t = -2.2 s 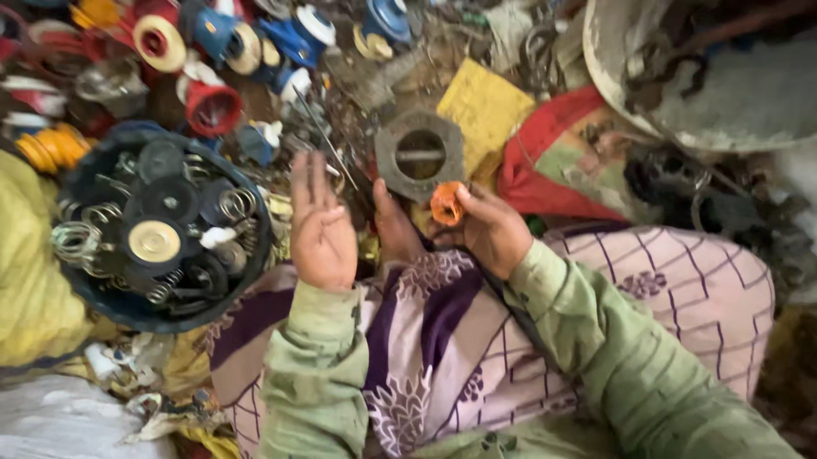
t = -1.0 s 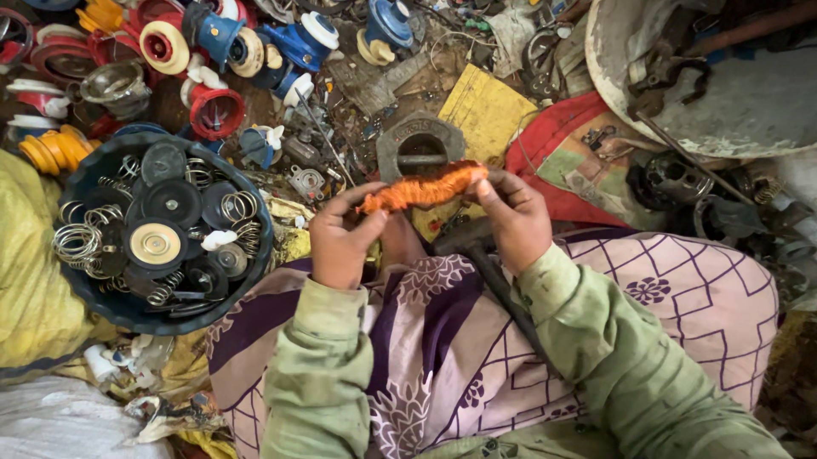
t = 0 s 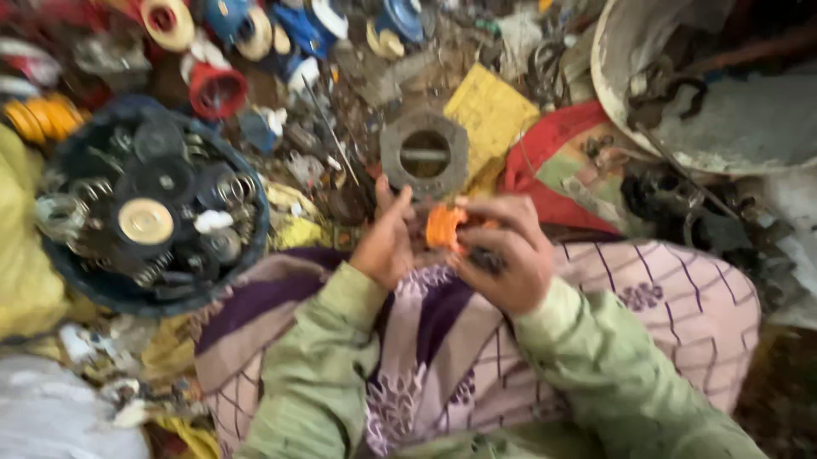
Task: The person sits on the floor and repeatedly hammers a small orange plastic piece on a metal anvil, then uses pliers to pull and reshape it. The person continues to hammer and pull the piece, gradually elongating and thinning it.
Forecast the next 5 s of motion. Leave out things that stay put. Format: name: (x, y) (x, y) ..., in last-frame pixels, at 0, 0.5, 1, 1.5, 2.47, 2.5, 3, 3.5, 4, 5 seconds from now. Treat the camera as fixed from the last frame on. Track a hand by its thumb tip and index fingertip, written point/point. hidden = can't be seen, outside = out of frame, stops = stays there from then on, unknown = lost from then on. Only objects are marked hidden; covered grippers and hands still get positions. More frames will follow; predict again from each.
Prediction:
orange plastic piece: (444, 227) (442, 218) (466, 206) (461, 190) (432, 200) (434, 198) (433, 211) (433, 236) (435, 230) (409, 198)
left hand: (403, 187)/(429, 194) (411, 201)/(451, 216) (437, 248)/(403, 181) (421, 217)/(408, 178) (410, 213)/(407, 202) (408, 213)/(407, 201) (428, 231)/(403, 220) (415, 231)/(413, 228) (400, 220)/(392, 158) (348, 206)/(371, 159)
right hand: (441, 239)/(460, 226) (448, 227)/(464, 212) (512, 185)/(491, 186) (538, 163)/(520, 164) (467, 200)/(455, 183) (468, 197)/(455, 179) (441, 207)/(443, 198) (434, 228)/(431, 224) (444, 217)/(443, 211) (463, 214)/(453, 167)

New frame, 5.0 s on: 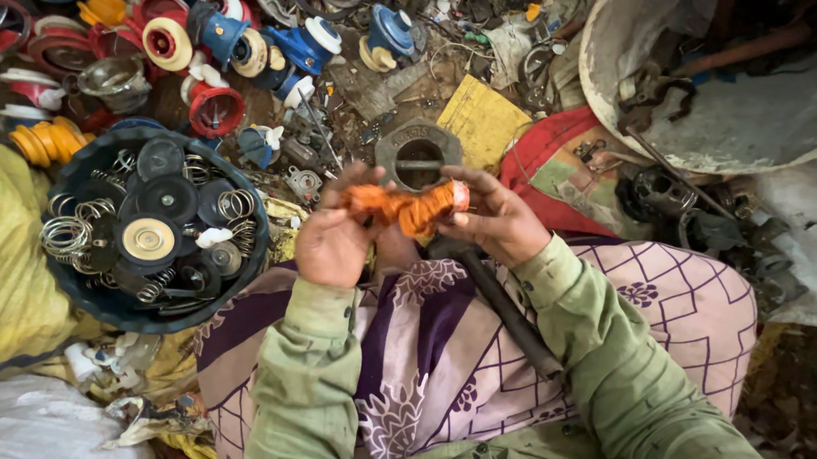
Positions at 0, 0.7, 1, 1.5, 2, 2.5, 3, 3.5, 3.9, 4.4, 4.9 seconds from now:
orange plastic piece: (406, 207) (406, 221) (404, 205) (431, 219) (441, 234) (442, 226) (431, 234) (424, 236) (436, 237) (415, 231) (426, 229)
left hand: (346, 217)/(367, 170) (394, 216)/(398, 206) (361, 214)/(364, 208) (430, 232)/(424, 205) (426, 261)/(405, 203) (421, 234)/(418, 223) (441, 233)/(432, 210) (421, 250)/(401, 216) (431, 231)/(426, 221) (429, 251)/(404, 201) (432, 237)/(420, 231)
right hand: (460, 221)/(448, 175) (457, 213)/(451, 174) (477, 197)/(469, 159) (447, 217)/(436, 200) (486, 185)/(467, 176) (486, 184)/(473, 172) (457, 212)/(445, 197) (475, 193)/(461, 185) (459, 207)/(447, 196) (461, 205)/(448, 197) (454, 214)/(444, 199)

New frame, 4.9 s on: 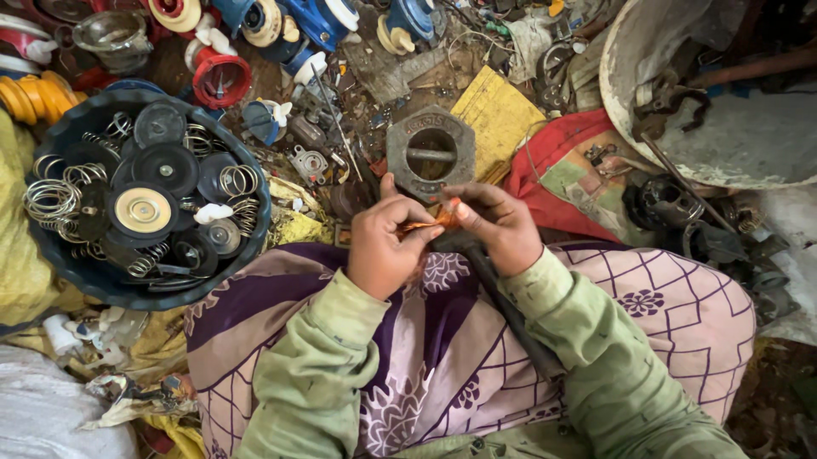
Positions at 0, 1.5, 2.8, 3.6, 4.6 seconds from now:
orange plastic piece: (431, 221) (445, 231) (432, 252) (442, 250) (452, 241)
left hand: (438, 229)/(426, 222) (430, 235)/(432, 213) (404, 211)/(394, 209) (373, 199)/(374, 202) (443, 243)/(431, 229)
right hand: (460, 207)/(450, 191) (449, 230)/(442, 196) (436, 254)/(415, 222) (448, 224)/(426, 219) (457, 214)/(434, 193)

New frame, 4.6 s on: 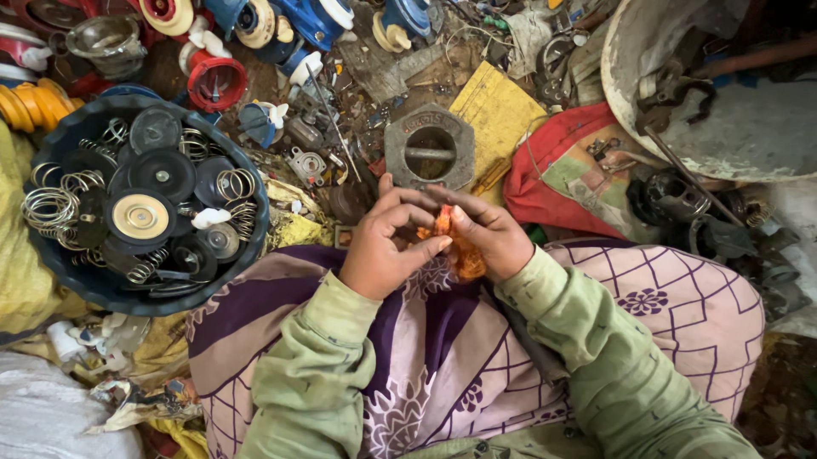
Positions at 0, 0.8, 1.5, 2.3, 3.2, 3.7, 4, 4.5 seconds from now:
orange plastic piece: (453, 240) (446, 231) (416, 211) (422, 219) (438, 202) (437, 195) (439, 195) (443, 199)
metal hammer: (509, 310) (509, 310) (503, 288) (506, 296) (503, 281) (512, 264) (543, 245) (529, 234)
left hand: (444, 242)/(431, 228) (444, 239)/(441, 197) (418, 192)/(410, 188) (427, 187)/(438, 189) (448, 178)/(441, 171) (447, 182)/(442, 168) (446, 181)/(443, 173) (444, 182)/(437, 183)
right hand: (458, 212)/(434, 191) (455, 226)/(438, 214) (477, 260)/(499, 240) (419, 232)/(419, 170) (454, 255)/(473, 244) (468, 243)/(463, 235) (516, 245)/(532, 181) (511, 243)/(529, 175)

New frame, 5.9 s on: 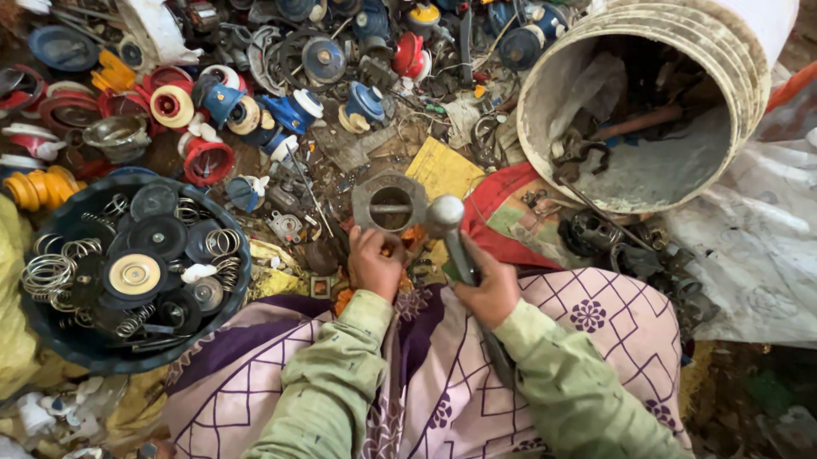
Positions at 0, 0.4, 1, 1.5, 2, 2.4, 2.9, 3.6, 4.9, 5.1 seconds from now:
metal hammer: (467, 274) (447, 272) (449, 273) (459, 271) (481, 262) (474, 266) (467, 263) (479, 271) (463, 287) (429, 335)
left hand: (402, 235)/(397, 240) (402, 235)/(396, 235) (402, 241)/(391, 241) (405, 242)/(393, 244) (400, 240)/(392, 244) (399, 239)/(393, 240) (400, 234)/(395, 235) (400, 235)/(392, 240) (394, 220)/(381, 203) (398, 240)/(393, 226)
right hand: (458, 286)/(463, 227) (440, 285)/(443, 228) (442, 288)/(443, 231) (451, 293)/(451, 232) (470, 286)/(479, 222) (466, 282)/(474, 222) (449, 267)/(464, 210) (477, 298)/(482, 231) (450, 279)/(469, 260) (420, 255)/(428, 207)

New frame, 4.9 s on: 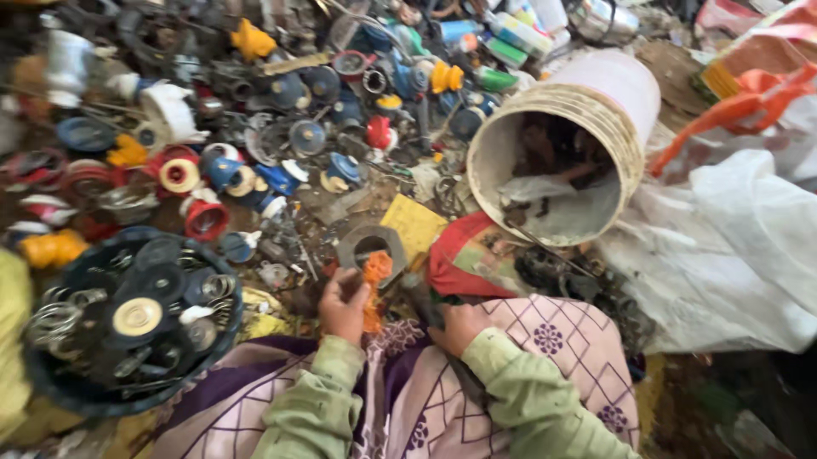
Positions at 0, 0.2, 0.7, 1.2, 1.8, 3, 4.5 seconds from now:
orange plastic piece: (374, 286) (376, 301) (386, 297) (381, 306) (381, 309) (382, 309) (381, 294)
metal hammer: (434, 325) (403, 360) stops
left hand: (369, 269)/(357, 255) (374, 287)/(368, 275) (377, 300)/(376, 291) (392, 312)/(377, 293) (365, 303)/(367, 278) (368, 307)/(360, 294) (370, 301)/(340, 272)
right hand: (424, 324)/(440, 305) (394, 298)/(398, 255) (395, 273)/(394, 271) (394, 279)/(399, 283) (419, 260)/(422, 252) (392, 292)/(390, 284) (394, 291)/(394, 258)

